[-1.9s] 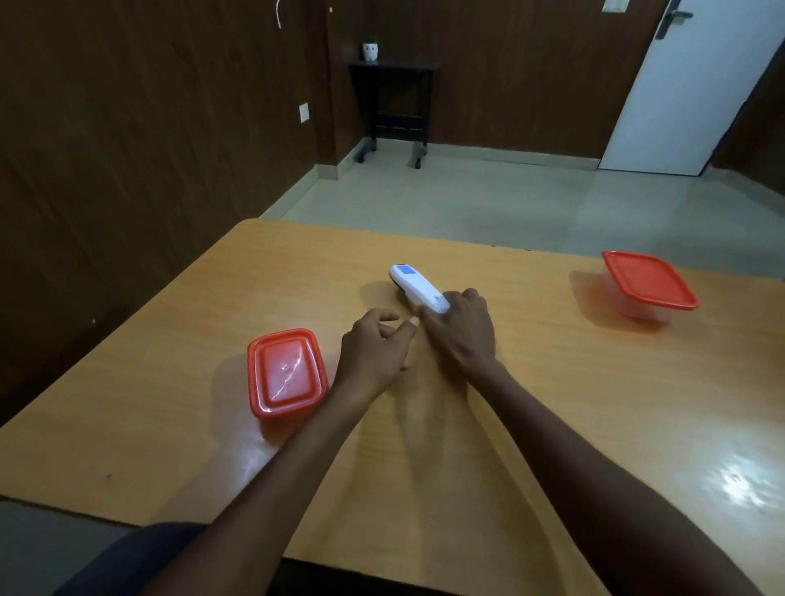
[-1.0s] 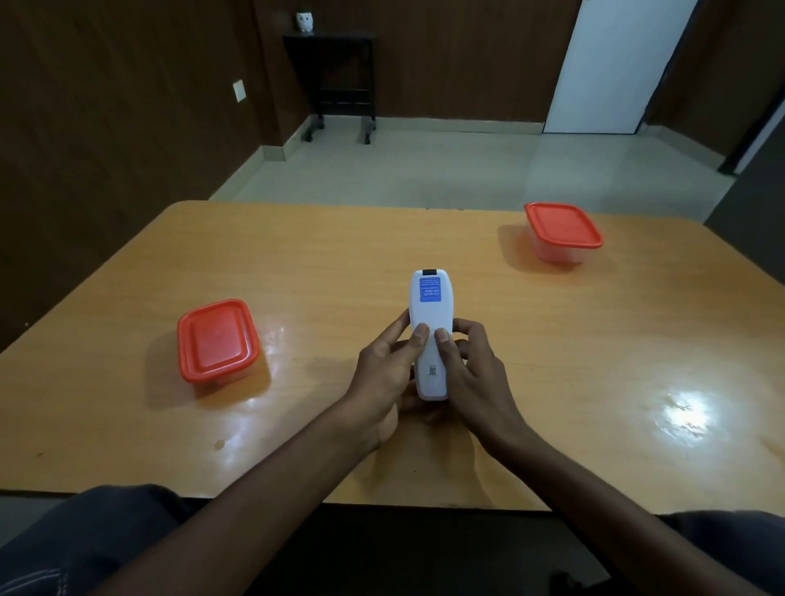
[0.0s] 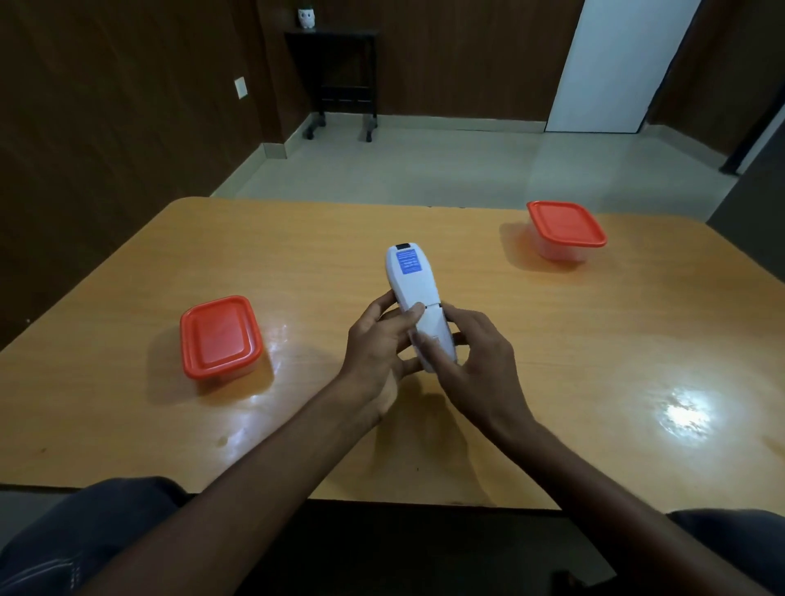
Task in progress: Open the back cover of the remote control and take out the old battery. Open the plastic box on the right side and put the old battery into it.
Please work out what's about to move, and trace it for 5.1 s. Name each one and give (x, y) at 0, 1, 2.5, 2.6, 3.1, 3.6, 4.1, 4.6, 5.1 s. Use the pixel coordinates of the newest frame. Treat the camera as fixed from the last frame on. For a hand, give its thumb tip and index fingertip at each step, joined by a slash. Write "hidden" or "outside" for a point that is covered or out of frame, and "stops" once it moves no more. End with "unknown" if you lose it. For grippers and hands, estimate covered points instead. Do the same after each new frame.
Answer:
white remote control: (420, 304) (395, 318) (404, 317) (405, 318) (405, 316) (411, 318) (414, 319) (391, 340) (394, 345)
white battery cover: (435, 334) (467, 324) hidden hidden (490, 320) stops
red battery: hidden (404, 338) (443, 328) hidden hidden hidden hidden hidden hidden
red battery: hidden (412, 335) (418, 344) (419, 345) (419, 344) (430, 346) (439, 349) (445, 358) (452, 350)
left hand: (424, 312)/(411, 289) (401, 311)/(386, 299) (410, 317)/(395, 297) (411, 317)/(396, 297) (411, 317)/(393, 296) (422, 321)/(401, 300) (423, 324)/(401, 301) (396, 330)/(386, 317) (389, 326)/(376, 321)
right hand: (424, 333)/(438, 302) (460, 332)/(482, 321) (443, 320)/(453, 313) (458, 326)/(461, 318) (434, 333)/(438, 334) (423, 347)/(434, 340) (429, 355)/(435, 337) (449, 355)/(448, 351) (456, 345)/(462, 349)

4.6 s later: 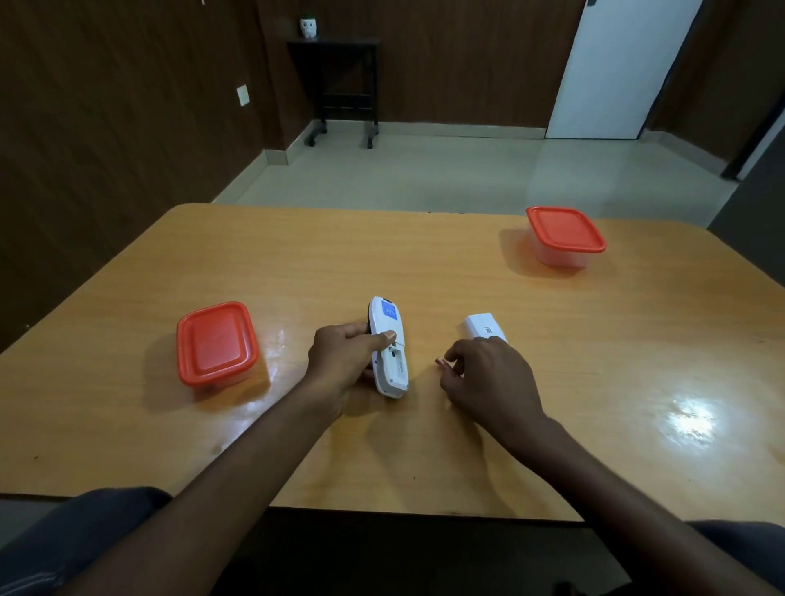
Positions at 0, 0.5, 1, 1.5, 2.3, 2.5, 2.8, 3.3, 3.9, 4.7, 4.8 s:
white remote control: (388, 347) (390, 352) (392, 372) stops
large clear plastic box: (562, 254) (562, 254) (562, 254) (546, 241) (391, 319) (389, 315) (372, 344) (366, 343) (381, 330) (390, 330) (386, 324)
large red lid: (565, 230) (565, 230) (565, 230) (560, 224) (408, 282) (413, 283) (406, 286) (401, 296) (403, 285) (400, 278) (400, 272)
left hand: (393, 336)/(383, 324) (386, 332)/(373, 327) (413, 319)/(410, 318) (416, 322)/(413, 321) (361, 262)/(400, 279) (372, 260)/(403, 280) (335, 266)/(407, 287) (355, 276)/(417, 295) (354, 271)/(424, 296) (363, 284)/(413, 290) (361, 277)/(412, 283)
right hand: (446, 361)/(446, 358) (453, 351)/(460, 356) (547, 271)/(555, 259) (561, 263)/(553, 260) (466, 333)/(459, 305) (421, 341)/(434, 305) (406, 348)/(423, 337) (402, 353)/(416, 331) (418, 339)/(427, 315) (439, 315)/(436, 288) (435, 315)/(433, 289)

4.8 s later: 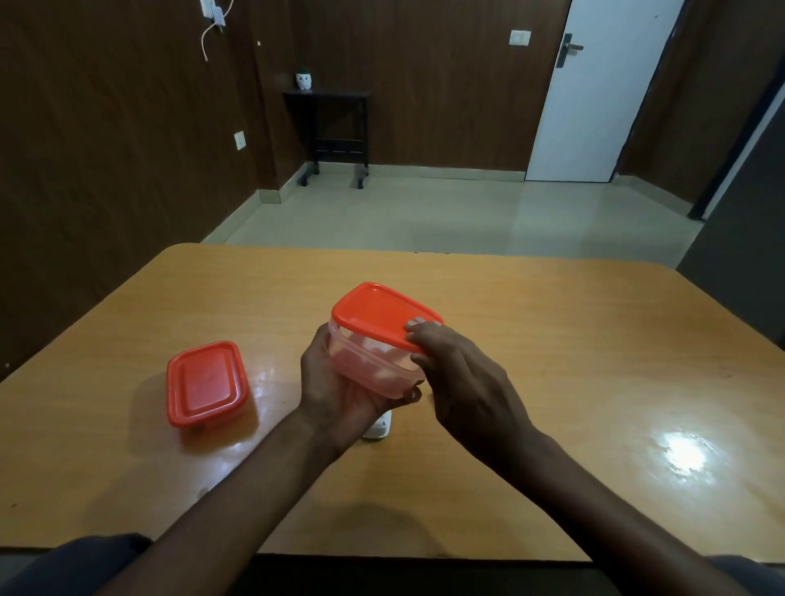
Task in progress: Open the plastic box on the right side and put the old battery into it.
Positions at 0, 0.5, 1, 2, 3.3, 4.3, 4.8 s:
red battery: (454, 394) (454, 394) (454, 394) (454, 394) (450, 373) (562, 429) (562, 429)
red battery: (442, 401) (442, 401) (442, 401) (442, 401) (427, 392) (529, 432) (529, 432)
large clear plastic box: (373, 365) (379, 348) (384, 344) (553, 418) (547, 427) stops
large red lid: (385, 316) (413, 292) (468, 313) (463, 319) stops
left hand: (350, 318)/(398, 323) (351, 317)/(379, 327) (351, 313)/(392, 320) (487, 429)/(507, 416) (432, 393)/(431, 373) (514, 342)/(508, 348) (436, 320)/(426, 312)
right hand: (419, 355)/(416, 330) (465, 310)/(463, 298) (495, 332)/(503, 327) (607, 419)/(596, 398) (449, 370)/(448, 352) (553, 377)/(553, 377) (519, 342)/(513, 331)

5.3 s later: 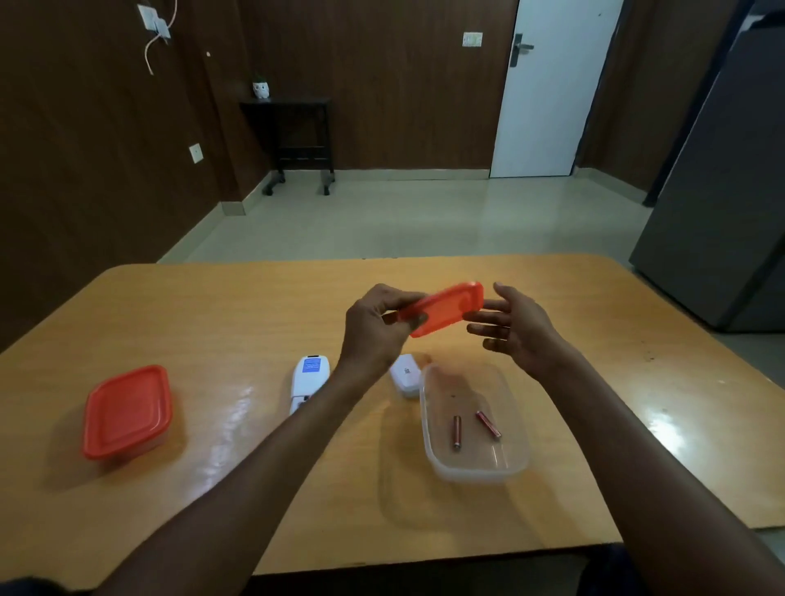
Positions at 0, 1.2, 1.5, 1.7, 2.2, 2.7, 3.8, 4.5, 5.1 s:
large clear plastic box: (473, 421) (479, 469) (480, 473) (478, 474) (479, 475) (480, 473) (481, 483) (483, 491) (488, 493)
large red lid: (439, 308) (471, 412) (471, 413) (470, 415) (469, 413) (471, 413) (485, 425) (489, 435) (491, 434)
left hand: (424, 319)/(423, 291) (452, 481)/(468, 459) (450, 483)/(465, 459) (451, 482)/(466, 460) (451, 482)/(467, 459) (453, 479)/(465, 461) (437, 477)/(459, 458) (438, 476)/(459, 459) (445, 481)/(470, 463)
right hand: (492, 290)/(476, 308) (492, 378)/(492, 381) (493, 396)/(495, 388) (511, 442)/(494, 389) (505, 476)/(487, 389) (499, 391)/(498, 386) (485, 373)/(485, 380) (427, 400)/(452, 377) (451, 355)/(466, 377)

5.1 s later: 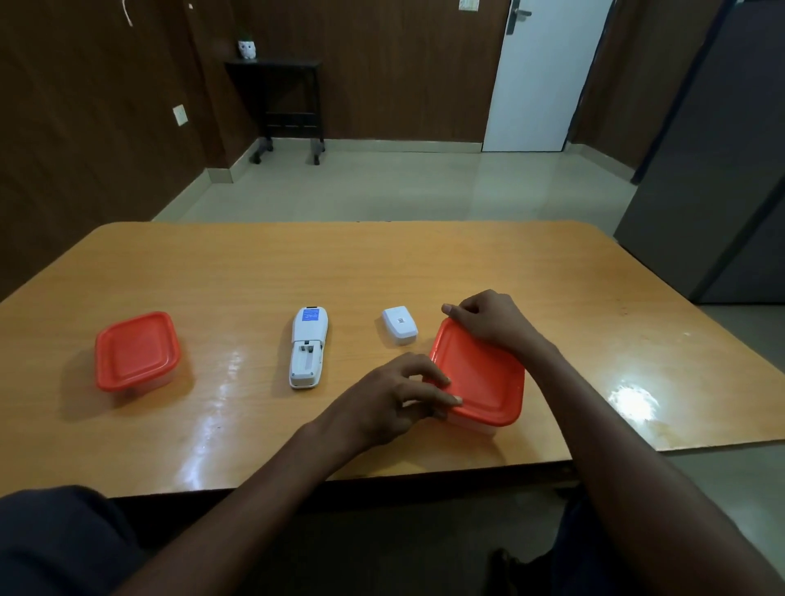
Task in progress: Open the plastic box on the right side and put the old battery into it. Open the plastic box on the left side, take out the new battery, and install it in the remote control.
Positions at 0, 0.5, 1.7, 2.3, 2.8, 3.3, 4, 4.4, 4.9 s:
large clear plastic box: (473, 423) (478, 419) (532, 314) (564, 239) (565, 229) (576, 238) stops
large red lid: (478, 371) (479, 368) (562, 287) (586, 226) (587, 216) (576, 220) stops
small clear plastic box: (143, 383) (143, 383) (143, 383) (143, 383) (143, 383) (143, 383) (165, 378) (194, 360) (321, 361)
small red lid: (137, 350) (137, 350) (137, 350) (137, 350) (137, 350) (137, 350) (159, 342) (188, 326) (329, 323)
left hand: (436, 409)/(459, 392) (452, 410)/(448, 318) (482, 319)/(474, 298) (490, 313)/(477, 293) (488, 312)/(476, 291) (473, 304)/(456, 287) (116, 352)/(104, 327) (154, 358)/(145, 341) (281, 318)/(298, 320)
right hand: (443, 304)/(456, 326) (488, 395)/(497, 315) (543, 318)/(547, 316) (577, 252)/(572, 250) (582, 239)/(578, 235) (496, 269)/(502, 262) (194, 366)/(195, 336) (201, 364)/(199, 333) (329, 365)/(332, 348)

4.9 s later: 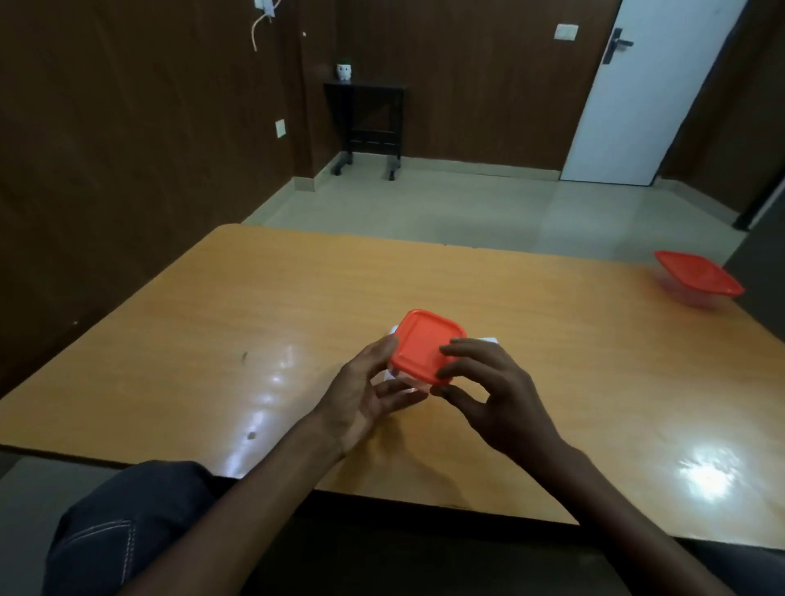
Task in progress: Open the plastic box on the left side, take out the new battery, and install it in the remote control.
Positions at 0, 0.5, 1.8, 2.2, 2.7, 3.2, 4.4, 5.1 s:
small clear plastic box: (415, 381) (426, 438) (439, 388) (438, 380) (455, 385) (457, 390) (533, 422) (533, 422)
small red lid: (426, 345) (435, 383) (441, 353) (444, 348) (527, 325) (544, 331) stops
black and green battery: hidden hidden hidden hidden (481, 387) (485, 392) (527, 392) (520, 401)
left hand: (397, 338)/(403, 340) (403, 351)/(452, 366) (470, 412)/(444, 354) (472, 408)/(438, 341) (483, 416)/(432, 350) (486, 424)/(433, 358) (464, 410)/(463, 377) (414, 399)/(390, 361)
right hand: (436, 390)/(441, 375) (424, 463)/(438, 386) (467, 367)/(459, 351) (464, 364)/(466, 353) (579, 309)/(564, 324) (552, 366)/(548, 362) (534, 428)/(525, 418) (528, 397)/(525, 386)

